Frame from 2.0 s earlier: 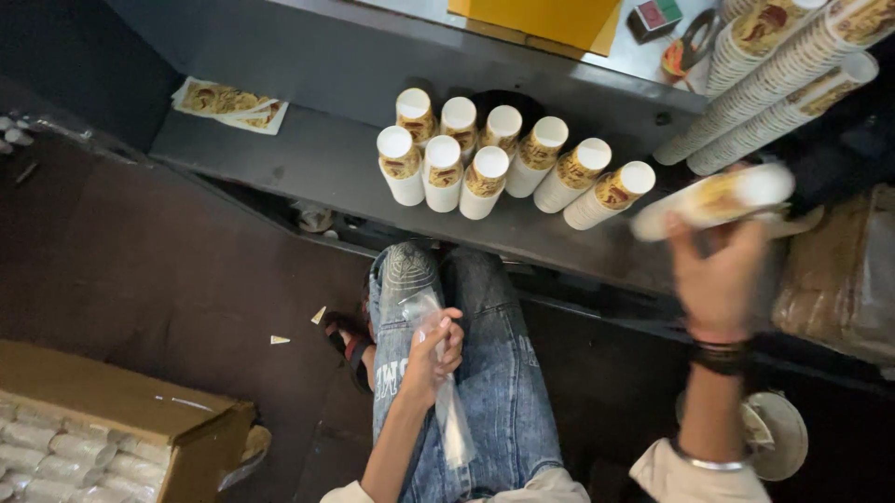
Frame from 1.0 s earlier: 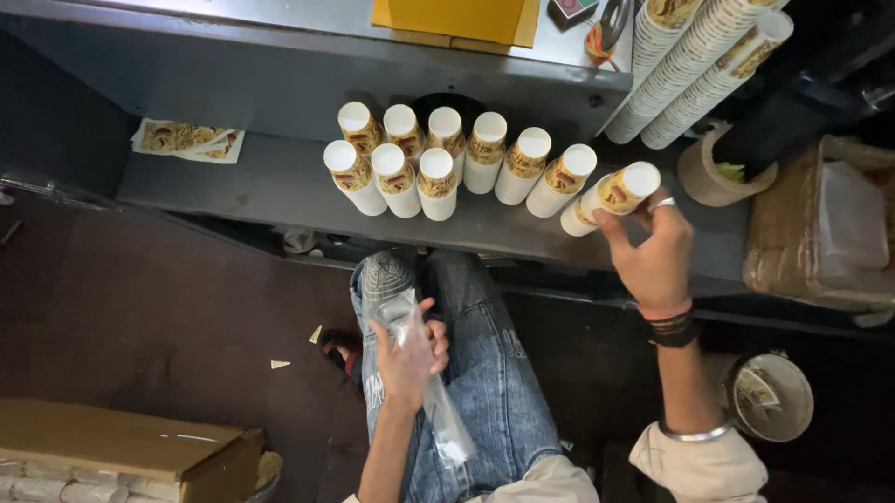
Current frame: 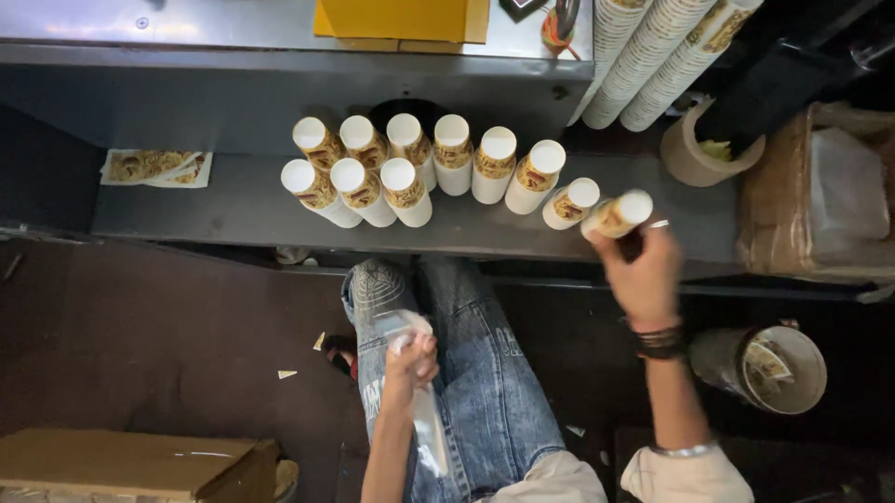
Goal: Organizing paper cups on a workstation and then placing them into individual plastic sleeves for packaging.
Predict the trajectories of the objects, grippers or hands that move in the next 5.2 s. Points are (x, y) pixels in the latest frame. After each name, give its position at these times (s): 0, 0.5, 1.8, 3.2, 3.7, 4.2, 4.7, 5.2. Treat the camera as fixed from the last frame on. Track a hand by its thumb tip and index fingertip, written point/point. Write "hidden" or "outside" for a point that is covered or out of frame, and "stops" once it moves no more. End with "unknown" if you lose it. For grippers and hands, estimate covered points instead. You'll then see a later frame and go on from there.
short stack of paper cups: (617, 217) (622, 212) (566, 194) (606, 254) (463, 403) (378, 414) hidden hidden
bunch of clear plastic sleeves: (421, 391) (421, 395) (438, 335) (529, 309) (412, 424) (330, 455) (387, 407) (428, 374)
clear plastic sleeve: hidden hidden (394, 405) (546, 280) (457, 400) (365, 421) hidden hidden
left hand: (419, 339)/(419, 335) (428, 343)/(431, 345) (454, 330)/(462, 325) (547, 271)/(549, 278) (442, 392)/(443, 369) (319, 444)/(329, 443) (393, 402)/(348, 363) (429, 370)/(443, 380)
right hand: (600, 228)/(633, 204) (589, 230)/(629, 194) (471, 310)/(456, 305) (593, 256)/(592, 243) (493, 305)/(480, 317) (474, 313)/(463, 293) (425, 381)/(418, 367) (450, 360)/(449, 359)

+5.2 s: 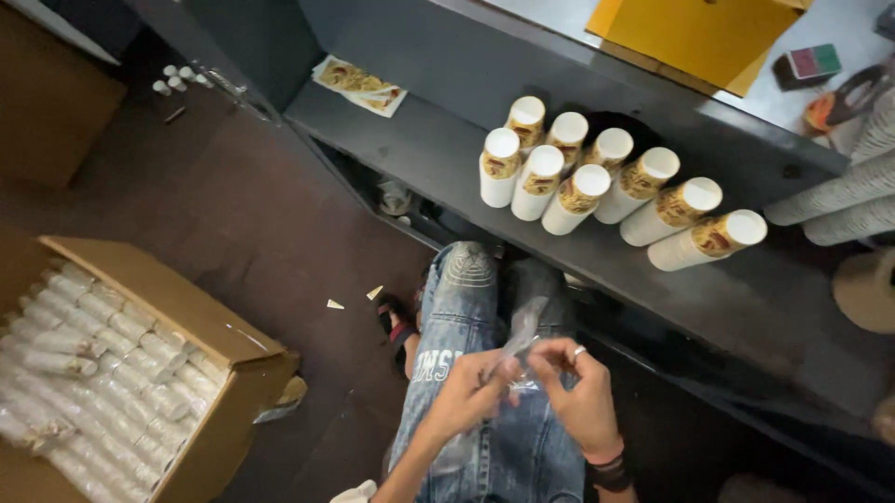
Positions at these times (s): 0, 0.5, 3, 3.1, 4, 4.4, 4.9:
bunch of clear plastic sleeves: (506, 363) (457, 354) hidden hidden (520, 404) (522, 371) (489, 358)
right hand: (536, 359)/(533, 359) (542, 353)/(530, 350) (511, 372)/(495, 366) (494, 377)/(481, 371) (552, 378)/(544, 396) (539, 373)/(538, 373) (530, 372)/(518, 353)

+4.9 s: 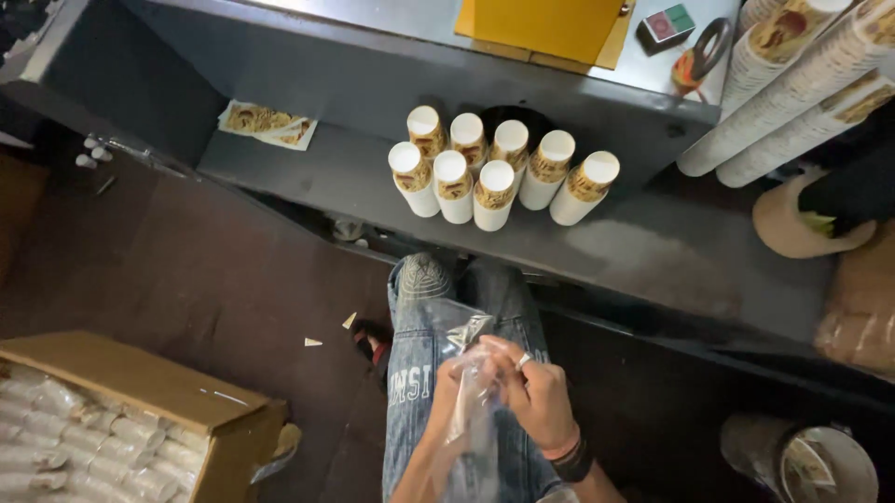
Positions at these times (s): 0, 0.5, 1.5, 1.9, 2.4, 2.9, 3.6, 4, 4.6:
short stack of paper cups: (583, 189) (583, 189) (580, 302) (486, 451) (459, 453) hidden hidden hidden hidden
bunch of clear plastic sleeves: (461, 349) (500, 355) (511, 289) (465, 358) (431, 374) (401, 389) (493, 360) (496, 350) (493, 363)
clear plastic sleeve: (464, 419) (442, 426) (562, 309) (488, 443) (459, 450) hidden hidden hidden hidden
left hand: (494, 359)/(498, 364) (501, 369)/(503, 374) (541, 307)/(547, 307) (486, 408)/(485, 397) (440, 438)/(439, 427) (396, 402)/(391, 380) (468, 363)/(470, 363) (464, 365)/(464, 364) (465, 370)/(469, 375)
right hand: (501, 356)/(487, 340) (519, 389)/(518, 398) (572, 282)/(583, 267) (512, 408)/(494, 418) (479, 391)/(466, 376) (433, 403)/(441, 349) (520, 340)/(522, 328) (517, 341)/(521, 315) (524, 337)/(517, 334)

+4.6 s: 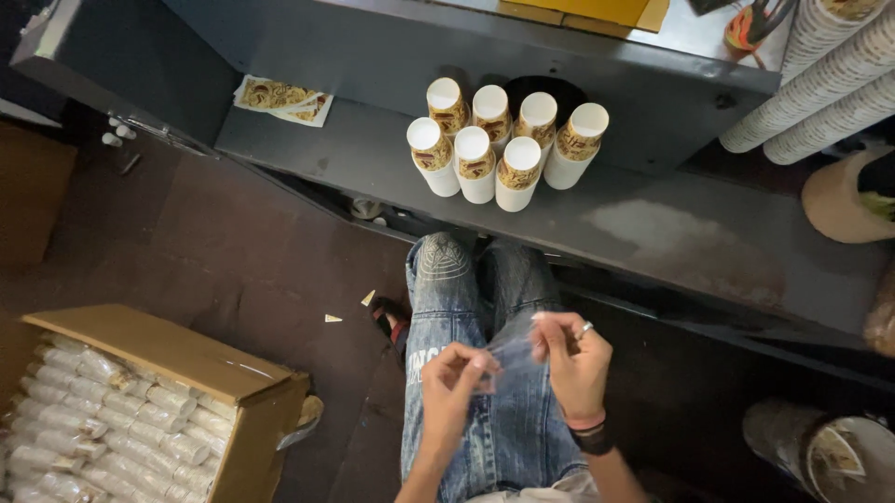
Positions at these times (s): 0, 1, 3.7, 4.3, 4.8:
left hand: (482, 356)/(486, 361) (532, 355)/(526, 360) unknown

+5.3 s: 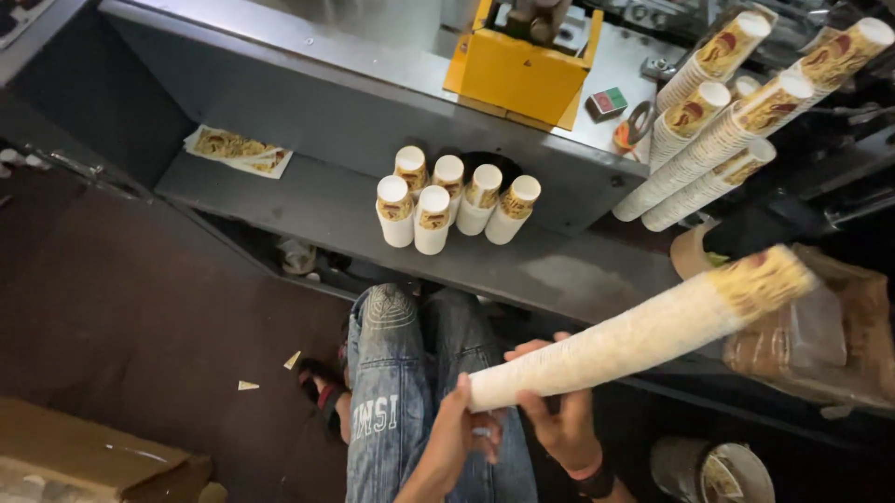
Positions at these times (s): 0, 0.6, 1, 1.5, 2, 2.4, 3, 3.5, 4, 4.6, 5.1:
long stack of paper cups: (636, 335) (683, 189) (635, 155) (622, 157) (630, 146) (680, 202) (612, 216) (630, 204) (622, 266) (611, 260) (603, 262)
left hand: (455, 376)/(493, 396) (452, 342)/(472, 339) (468, 359)/(472, 354) (469, 361)/(471, 356) (471, 361)/(474, 357) (470, 361)/(472, 357) (471, 364)/(473, 359) stops
right hand: (529, 389)/(559, 336) (540, 279)/(561, 247) (549, 238)/(574, 217) (534, 227)/(559, 204) (553, 218)/(573, 188) (611, 248)/(634, 217) (578, 247)/(601, 230) (587, 241)/(613, 212) (612, 272)/(641, 245) (606, 264)/(634, 231) (635, 271)/(675, 255)

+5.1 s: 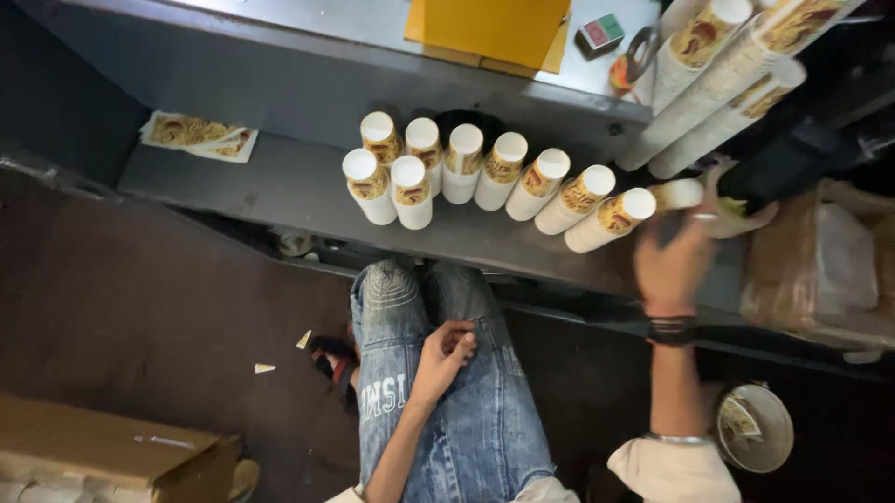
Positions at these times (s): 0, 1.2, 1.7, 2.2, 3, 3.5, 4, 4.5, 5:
small stack of a few paper cups: (675, 196) (639, 187) stops
bunch of clear plastic sleeves: hidden (854, 241) outside (569, 329) (476, 367) (385, 365) (460, 344) (404, 366) (458, 360)
clear plastic sleeve: hidden hidden hidden hidden hidden hidden hidden (493, 391) (444, 423)
left hand: (472, 337)/(473, 329) (476, 334)/(478, 327) (473, 334)/(474, 326) (515, 384)/(500, 328) (437, 410)/(436, 397) (390, 350)/(387, 318) (461, 352)/(463, 350) (436, 357)/(448, 353) (479, 359)/(483, 368)
right hand: (643, 220)/(689, 198) (863, 257)/(857, 267) outside (616, 312)/(605, 314) (527, 348)/(523, 338) (462, 399)/(458, 395) (477, 370)/(499, 305) (564, 314)/(549, 317) (522, 343)/(513, 363)

